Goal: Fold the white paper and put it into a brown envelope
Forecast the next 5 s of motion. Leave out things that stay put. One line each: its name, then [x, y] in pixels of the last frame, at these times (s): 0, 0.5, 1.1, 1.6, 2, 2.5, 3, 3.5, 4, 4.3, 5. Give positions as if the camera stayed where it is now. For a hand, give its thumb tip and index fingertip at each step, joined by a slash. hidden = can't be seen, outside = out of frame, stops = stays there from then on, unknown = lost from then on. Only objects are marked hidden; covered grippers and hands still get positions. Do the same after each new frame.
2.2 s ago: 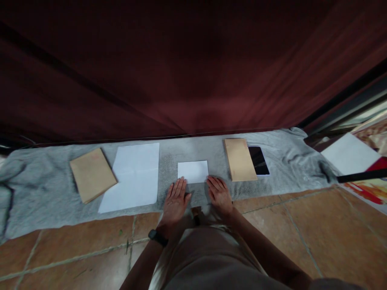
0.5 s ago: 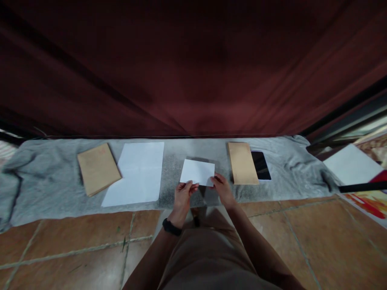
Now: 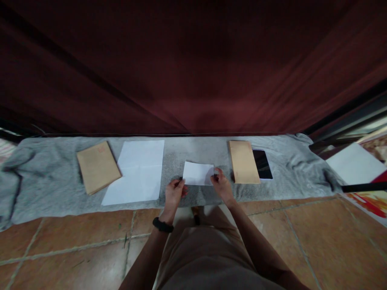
left hand: [186, 179]/[184, 184] [183, 183]/[182, 188] [197, 197]/[197, 188] [199, 196]/[199, 187] [199, 196]/[199, 185] [200, 197]/[198, 184] [200, 194]/[197, 181] [217, 184]/[217, 174] [210, 178]/[208, 166] [207, 178]/[204, 166] [199, 180]/[197, 168]
right hand: [213, 178]/[213, 170] [213, 180]/[214, 171] [189, 190]/[183, 185] [188, 180]/[184, 173] [191, 177]/[187, 169] [205, 193]/[201, 181] [212, 197]/[208, 185] [213, 198]/[210, 188] [213, 196]/[209, 184] [214, 196]/[210, 183] [203, 187]/[199, 176]

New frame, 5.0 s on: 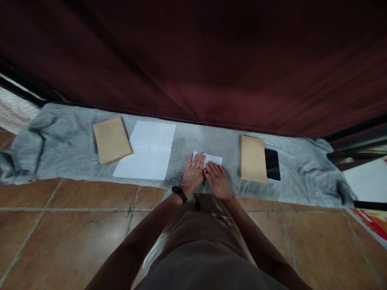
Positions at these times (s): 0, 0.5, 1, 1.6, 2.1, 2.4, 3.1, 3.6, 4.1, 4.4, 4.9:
left hand: [205, 169]/[205, 157] [205, 168]/[202, 156] [198, 168]/[196, 156] [193, 170]/[193, 162] [192, 167]/[192, 164] [193, 167]/[193, 167] [198, 170]/[196, 169] [201, 167]/[198, 167] [200, 170]/[198, 163] [199, 172]/[196, 164] [209, 182]/[211, 169]
right hand: [208, 176]/[206, 165] [210, 172]/[210, 162] [216, 172]/[218, 161] [220, 171]/[222, 161] [220, 171]/[222, 161] [220, 171]/[222, 161] [223, 168]/[219, 170] [220, 168]/[220, 169] [223, 172]/[225, 165] [223, 173]/[227, 165] [211, 176]/[211, 166]

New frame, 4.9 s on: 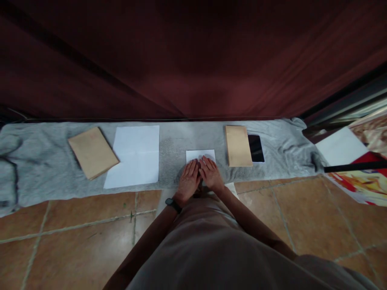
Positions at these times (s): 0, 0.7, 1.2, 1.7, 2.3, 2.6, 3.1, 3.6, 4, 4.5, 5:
left hand: [200, 175]/[200, 163] [199, 168]/[197, 156] [202, 166]/[198, 154] [201, 166]/[197, 154] [191, 166]/[189, 155] [192, 170]/[192, 158] [199, 184]/[199, 171] [197, 185]/[196, 172] stops
right hand: [201, 170]/[200, 161] [206, 172]/[206, 162] [206, 166]/[205, 157] [207, 163]/[207, 154] [212, 163]/[212, 154] [212, 165]/[211, 155] [202, 181]/[200, 170] [198, 178]/[194, 169] [191, 171]/[187, 164] [190, 163]/[187, 156] [193, 171]/[190, 163]

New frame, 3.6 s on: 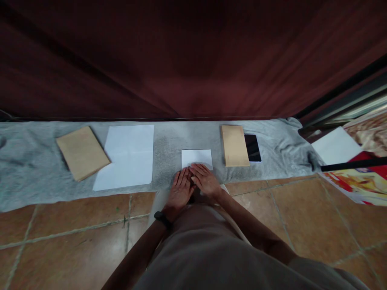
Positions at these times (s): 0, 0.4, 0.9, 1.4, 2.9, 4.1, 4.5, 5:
left hand: [193, 186]/[191, 173] [194, 186]/[191, 174] [195, 185]/[192, 172] [194, 186]/[191, 173] [195, 186]/[192, 172] [199, 166]/[196, 154] [193, 164]/[187, 153] [192, 165]/[186, 154]
right hand: [193, 179]/[189, 170] [186, 171]/[183, 164] [185, 163]/[182, 156] [188, 172]/[185, 163] [206, 177]/[204, 166] [209, 170]/[207, 162] [209, 170]/[207, 163] [209, 159]/[211, 154]

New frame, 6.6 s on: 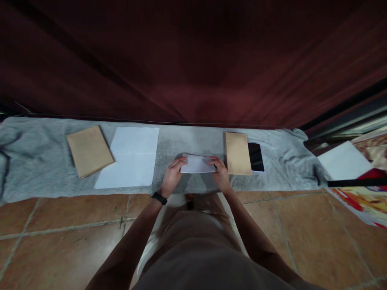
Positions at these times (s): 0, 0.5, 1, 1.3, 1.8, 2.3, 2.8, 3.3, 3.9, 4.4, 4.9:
left hand: [180, 170]/[188, 166] [180, 174]/[189, 170] [179, 173]/[188, 171] [191, 172]/[193, 165] [197, 173]/[197, 161] [197, 173]/[195, 162] [196, 175]/[196, 163] [196, 173]/[197, 161] [190, 170]/[188, 157] [188, 170]/[185, 157] [188, 170]/[184, 157]
right hand: [214, 171]/[209, 165] [215, 173]/[207, 169] [199, 174]/[195, 167] [198, 175]/[195, 166] [200, 175]/[196, 165] [207, 164]/[205, 157] [204, 168]/[201, 160] [200, 171]/[198, 161] [200, 172]/[203, 160] [204, 173]/[210, 161] [205, 173]/[212, 161]

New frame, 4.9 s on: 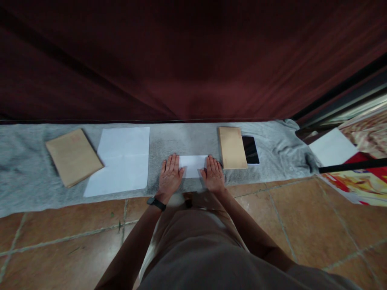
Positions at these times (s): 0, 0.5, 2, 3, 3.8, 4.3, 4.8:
left hand: [183, 169]/[178, 156] [181, 170]/[179, 157] [119, 178]/[113, 168] [179, 182]/[187, 173] [183, 183]/[190, 172] [179, 180]/[186, 174] [176, 164]/[177, 161]
right hand: [201, 171]/[207, 158] [203, 170]/[208, 158] [190, 183]/[188, 171] [202, 176]/[193, 169] [199, 181]/[193, 171] [202, 176]/[194, 170] [207, 162]/[207, 162]

